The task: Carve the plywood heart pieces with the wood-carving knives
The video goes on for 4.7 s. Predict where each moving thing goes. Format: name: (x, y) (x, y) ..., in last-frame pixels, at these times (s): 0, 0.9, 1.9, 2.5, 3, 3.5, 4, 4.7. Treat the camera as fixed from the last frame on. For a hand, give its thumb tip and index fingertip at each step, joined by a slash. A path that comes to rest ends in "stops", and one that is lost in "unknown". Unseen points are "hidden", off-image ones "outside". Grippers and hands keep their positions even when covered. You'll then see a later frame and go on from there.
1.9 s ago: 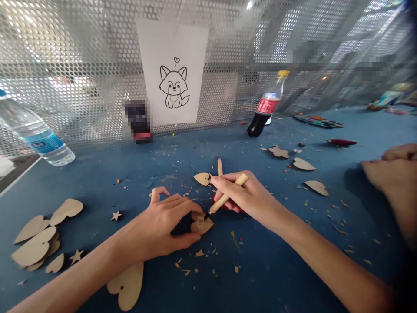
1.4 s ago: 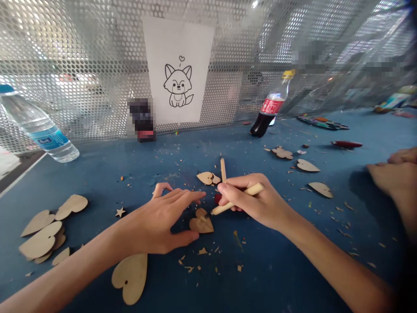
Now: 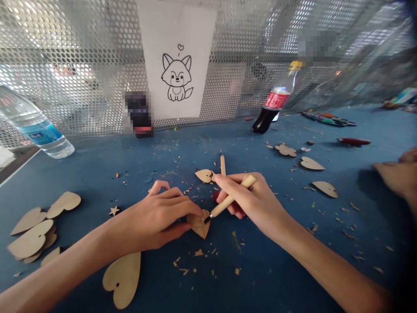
wood-handled carving knife: (231, 198) (235, 204) (229, 197) (231, 203) (230, 199) (237, 202) (234, 205) (233, 206)
left hand: (188, 222)/(201, 219) (201, 235)/(197, 214) (203, 238)/(201, 213) (202, 238)/(201, 214) (203, 240)/(201, 215) (200, 236)/(200, 214) stops
right hand: (214, 174)/(221, 205) (216, 185)/(223, 213) (214, 176)/(220, 204) (215, 182)/(221, 214) (215, 177)/(219, 208) (220, 177)/(222, 209) (216, 190)/(222, 218) (214, 190)/(224, 219)

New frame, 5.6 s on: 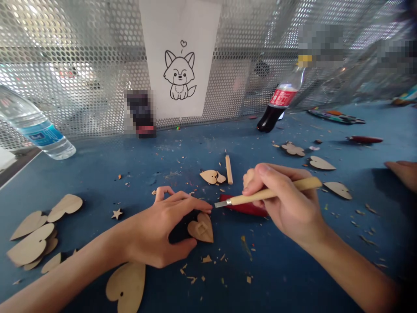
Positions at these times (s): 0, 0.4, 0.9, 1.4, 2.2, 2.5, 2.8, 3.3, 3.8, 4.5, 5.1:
wood-handled carving knife: (267, 193) (267, 191) (268, 190) (272, 191) (278, 191) (278, 191) (274, 190) (269, 199) (242, 218) (248, 225) (248, 222)
small carved plywood heart: (201, 228) (190, 194) (161, 208) (160, 208) (160, 208) (160, 208) (185, 219) (196, 226) (205, 236) stops
left hand: (188, 239)/(210, 213) (181, 197)/(200, 184) (158, 210)/(170, 202) (225, 261)/(214, 211) outside/(268, 278) (158, 217)/(174, 193) (172, 221)/(205, 203) (198, 244)/(198, 223) (224, 264)/(203, 230) (225, 260)/(202, 232) (224, 258)/(205, 230)
right hand: (256, 167)/(247, 196) (261, 165)/(249, 193) (258, 166)/(248, 193) (260, 162)/(252, 194) (263, 161)/(254, 196) (264, 163)/(254, 198) (262, 163)/(251, 196) (248, 173)/(243, 209) (221, 196)/(232, 231) (223, 207)/(250, 236) (221, 208)/(253, 230)

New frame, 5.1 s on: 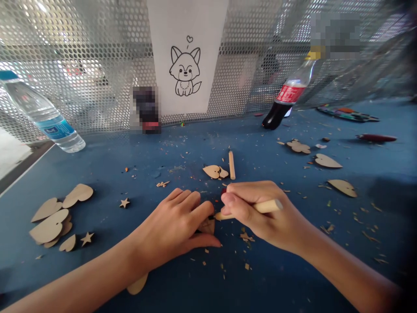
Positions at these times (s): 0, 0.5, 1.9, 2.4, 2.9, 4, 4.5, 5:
wood-handled carving knife: (248, 210) (248, 214) (247, 211) (251, 213) (248, 216) (275, 205) (246, 212) (239, 207)
left hand: (223, 245)/(207, 220) (222, 243)/(206, 222) (224, 242)/(207, 221) (224, 242)/(206, 222) (223, 242)/(206, 224) (223, 254)/(204, 218) (204, 246)/(195, 221) (205, 246)/(194, 220)
right hand: (222, 197)/(252, 218) (222, 200)/(256, 221) (219, 197)/(238, 224) (226, 192)/(241, 227) (222, 200)/(241, 230) (262, 177)/(252, 209) (226, 187)/(233, 223) (218, 189)/(228, 220)

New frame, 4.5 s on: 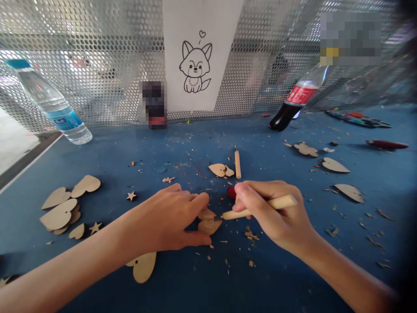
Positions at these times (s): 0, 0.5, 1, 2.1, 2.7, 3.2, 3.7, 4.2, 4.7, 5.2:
wood-handled carving knife: (255, 209) (248, 204) (238, 201) (237, 191) (238, 193) (238, 197) (242, 202) (236, 195) (236, 199) (238, 198)
left hand: (209, 241)/(200, 216) (209, 240)/(199, 215) (206, 241)/(200, 217) (220, 241)/(191, 220) (217, 240)/(191, 221) (213, 240)/(192, 218) (216, 243)/(191, 219) (218, 242)/(192, 218) (210, 236)/(195, 212) (205, 221)/(195, 216)
right hand: (237, 184)/(241, 219) (228, 185)/(236, 217) (214, 181)/(225, 211) (252, 156)/(259, 194) (255, 160)/(259, 198) (257, 166)/(241, 182) (264, 178)/(265, 210) (252, 171)/(256, 196) (254, 171)/(256, 199) (255, 173)/(260, 201)

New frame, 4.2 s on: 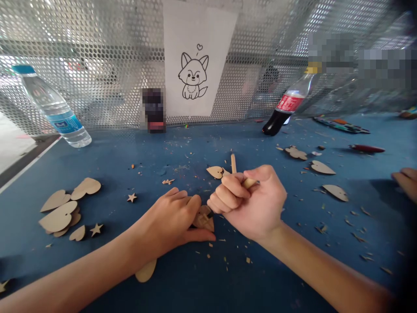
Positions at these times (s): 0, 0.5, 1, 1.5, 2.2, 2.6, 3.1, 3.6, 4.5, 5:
wood-handled carving knife: (233, 195) (234, 198) (235, 197) (224, 196) (219, 186) (217, 186) (222, 188) (218, 187) (229, 191) (220, 189)
left hand: (217, 241)/(192, 219) (210, 236)/(195, 214) (204, 222)/(195, 217) (201, 220)/(199, 214) (214, 238)/(198, 196) (216, 241)/(193, 211) (215, 239)/(199, 208) (217, 242)/(192, 213) (217, 238)/(197, 211) (217, 239)/(198, 210)
right hand: (247, 172)/(251, 195) (249, 172)/(252, 198) (249, 174)/(255, 199) (227, 171)/(240, 200) (215, 153)/(227, 178) (214, 153)/(219, 176) (220, 153)/(227, 185) (216, 154)/(223, 177) (231, 155)/(236, 190) (218, 150)/(225, 184)

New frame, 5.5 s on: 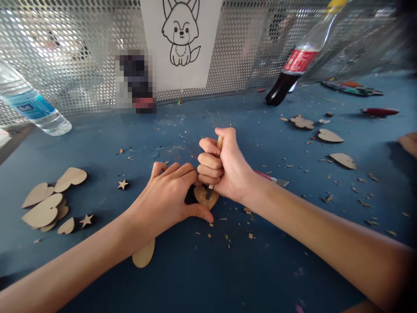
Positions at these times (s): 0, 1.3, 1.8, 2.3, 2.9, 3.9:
wood-handled carving knife: (214, 165) (211, 165) (215, 187) (211, 165) (222, 176) (224, 168)
left hand: (217, 223)/(189, 195) (217, 220)/(193, 189) (211, 205)/(203, 181) (215, 221)/(192, 190) (215, 217)/(195, 189) (215, 220)/(197, 186)
right hand: (212, 129)/(221, 153) (208, 127)/(217, 154) (200, 157)/(227, 194) (210, 125)/(219, 154) (232, 119)/(230, 178) (222, 127)/(230, 167)

